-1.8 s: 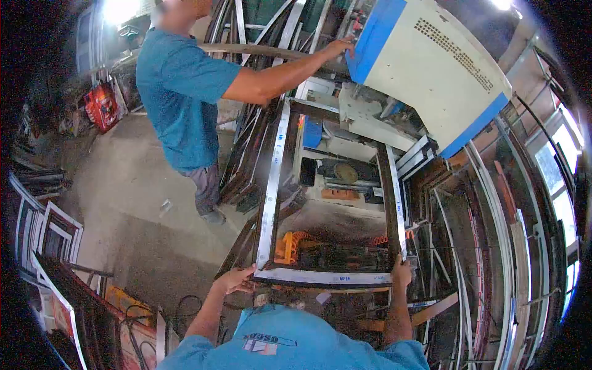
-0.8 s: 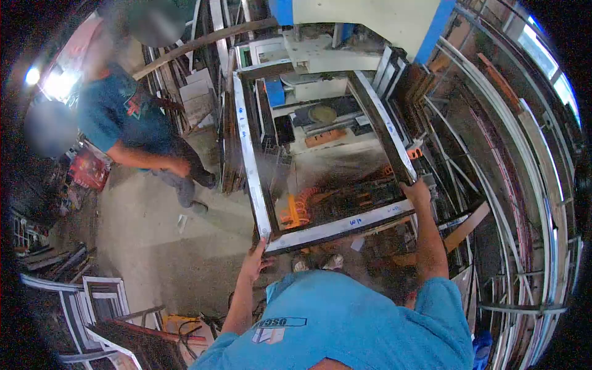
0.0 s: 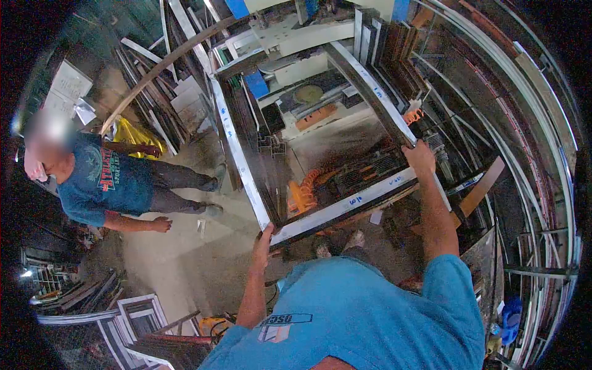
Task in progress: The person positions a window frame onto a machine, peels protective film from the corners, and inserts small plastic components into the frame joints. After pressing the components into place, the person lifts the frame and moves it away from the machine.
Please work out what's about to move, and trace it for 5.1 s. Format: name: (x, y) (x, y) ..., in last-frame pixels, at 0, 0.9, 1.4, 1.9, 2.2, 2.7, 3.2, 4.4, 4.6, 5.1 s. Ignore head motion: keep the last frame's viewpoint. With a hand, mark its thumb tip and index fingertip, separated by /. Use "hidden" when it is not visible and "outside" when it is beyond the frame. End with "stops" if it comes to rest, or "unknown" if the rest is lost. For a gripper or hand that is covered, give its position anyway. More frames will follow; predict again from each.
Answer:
dark window frame with white protective film: (309, 141) (309, 140) (309, 139) (307, 141) (307, 141) (303, 153) (307, 152) (304, 145) (304, 145) (308, 150)
left hand: (270, 225)/(271, 228) (269, 226)/(272, 228) (270, 226)/(272, 228) (268, 227)/(269, 228) (261, 227)/(268, 226) (261, 231)/(269, 228) (274, 240)/(273, 234) (265, 248)/(272, 245) (268, 249)/(274, 248) (271, 252)/(266, 254)

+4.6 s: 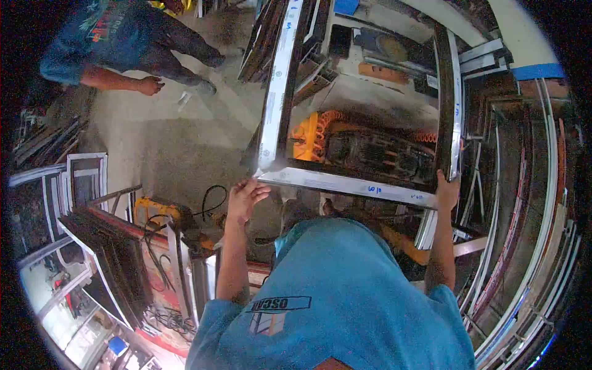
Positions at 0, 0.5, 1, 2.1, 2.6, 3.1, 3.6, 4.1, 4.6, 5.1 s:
dark window frame with white protective film: (365, 97) (368, 87) (358, 76) (375, 52) (375, 37) (396, 54) (383, 63) (363, 97) (366, 104) (366, 104)
small clear triangular plastic piece: hidden hidden hidden hidden hidden (158, 308) (154, 309) (146, 248) (334, 171) (338, 155)
left hand: (255, 179)/(261, 180) (257, 186)/(250, 183) (253, 193)/(249, 188) (174, 301)/(178, 294) (167, 301)/(169, 308) (158, 297)/(160, 301) (155, 308)/(157, 310) (158, 251)/(160, 244) (331, 189)/(334, 173) (335, 180)/(327, 169)
right hand: (440, 171)/(453, 179) (434, 169)/(449, 167) (437, 156)/(454, 156) (424, 141)/(424, 135) (348, 137)/(351, 131) (378, 155)/(389, 154) (353, 146)/(367, 154) (310, 161)/(321, 153) (337, 194)/(343, 169) (348, 173)/(351, 152)

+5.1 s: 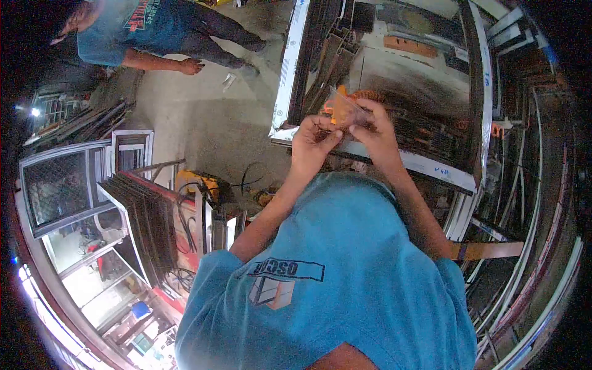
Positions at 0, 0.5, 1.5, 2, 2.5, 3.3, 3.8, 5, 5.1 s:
small clear triangular plastic piece: (343, 109) (333, 91) (300, 103) (293, 107) (306, 105) (300, 109) stops
left hand: (341, 135)/(332, 124) (328, 119)/(323, 105) (288, 107)/(289, 103) (287, 121)/(291, 114) (258, 107)/(260, 104) (265, 136)/(265, 140) (266, 135)/(267, 137) (277, 129)/(275, 125) (277, 129)/(274, 124)
right hand: (353, 128)/(357, 107) (332, 106)/(329, 99) (305, 90)/(307, 97) (299, 115)/(300, 108) (311, 109)/(310, 105) (307, 111)/(309, 110) (305, 113)/(309, 112) stops

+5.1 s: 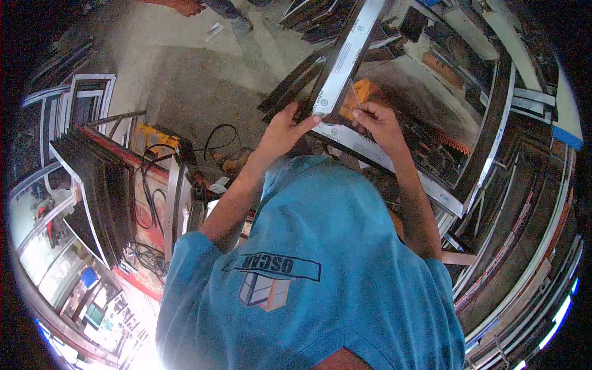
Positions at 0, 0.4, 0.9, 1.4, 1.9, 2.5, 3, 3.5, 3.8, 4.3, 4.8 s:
dark window frame with white protective film: (421, 85) (420, 85) (419, 85) (424, 94) (434, 99) stops
small clear triangular plastic piece: (349, 102) (349, 103) (349, 100) (367, 107) (449, 176) (465, 184) (468, 190) stops
left hand: (316, 119)/(306, 108) (305, 109)/(297, 109) (306, 101)/(305, 110) (332, 96)/(330, 85) (415, 182)/(419, 170) (456, 187)/(457, 178) (463, 198)/(460, 185) (463, 198)/(460, 185) (465, 201)/(462, 189) (463, 198)/(459, 186) (461, 196)/(459, 187)
right hand: (355, 114)/(353, 115) (355, 114)/(353, 115) (356, 115)/(354, 116) (373, 120)/(370, 114) (453, 189)/(458, 178) (448, 230)/(442, 231) stops

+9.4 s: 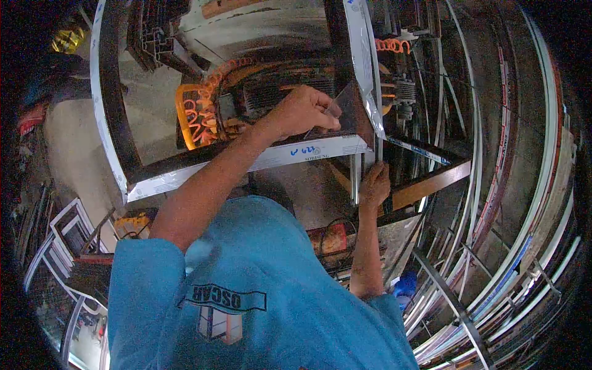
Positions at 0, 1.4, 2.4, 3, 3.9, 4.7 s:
dark window frame with white protective film: (227, 65) (227, 65) (196, 32) (191, 33) (206, 54) (198, 27)
small clear triangular plastic piece: (352, 109) (351, 109) (78, 141) (77, 160) (95, 134) (96, 129)
left hand: (339, 127)/(336, 118) (337, 128)/(335, 119) (91, 144)/(96, 144) (89, 155)/(86, 154) (99, 136)/(100, 136) (101, 133)/(106, 133)
right hand: (380, 162)/(381, 162) (379, 162)/(380, 163) (404, 129)/(400, 126) (335, 30)/(368, 23) (336, 29)/(366, 23) (339, 33)/(371, 27)

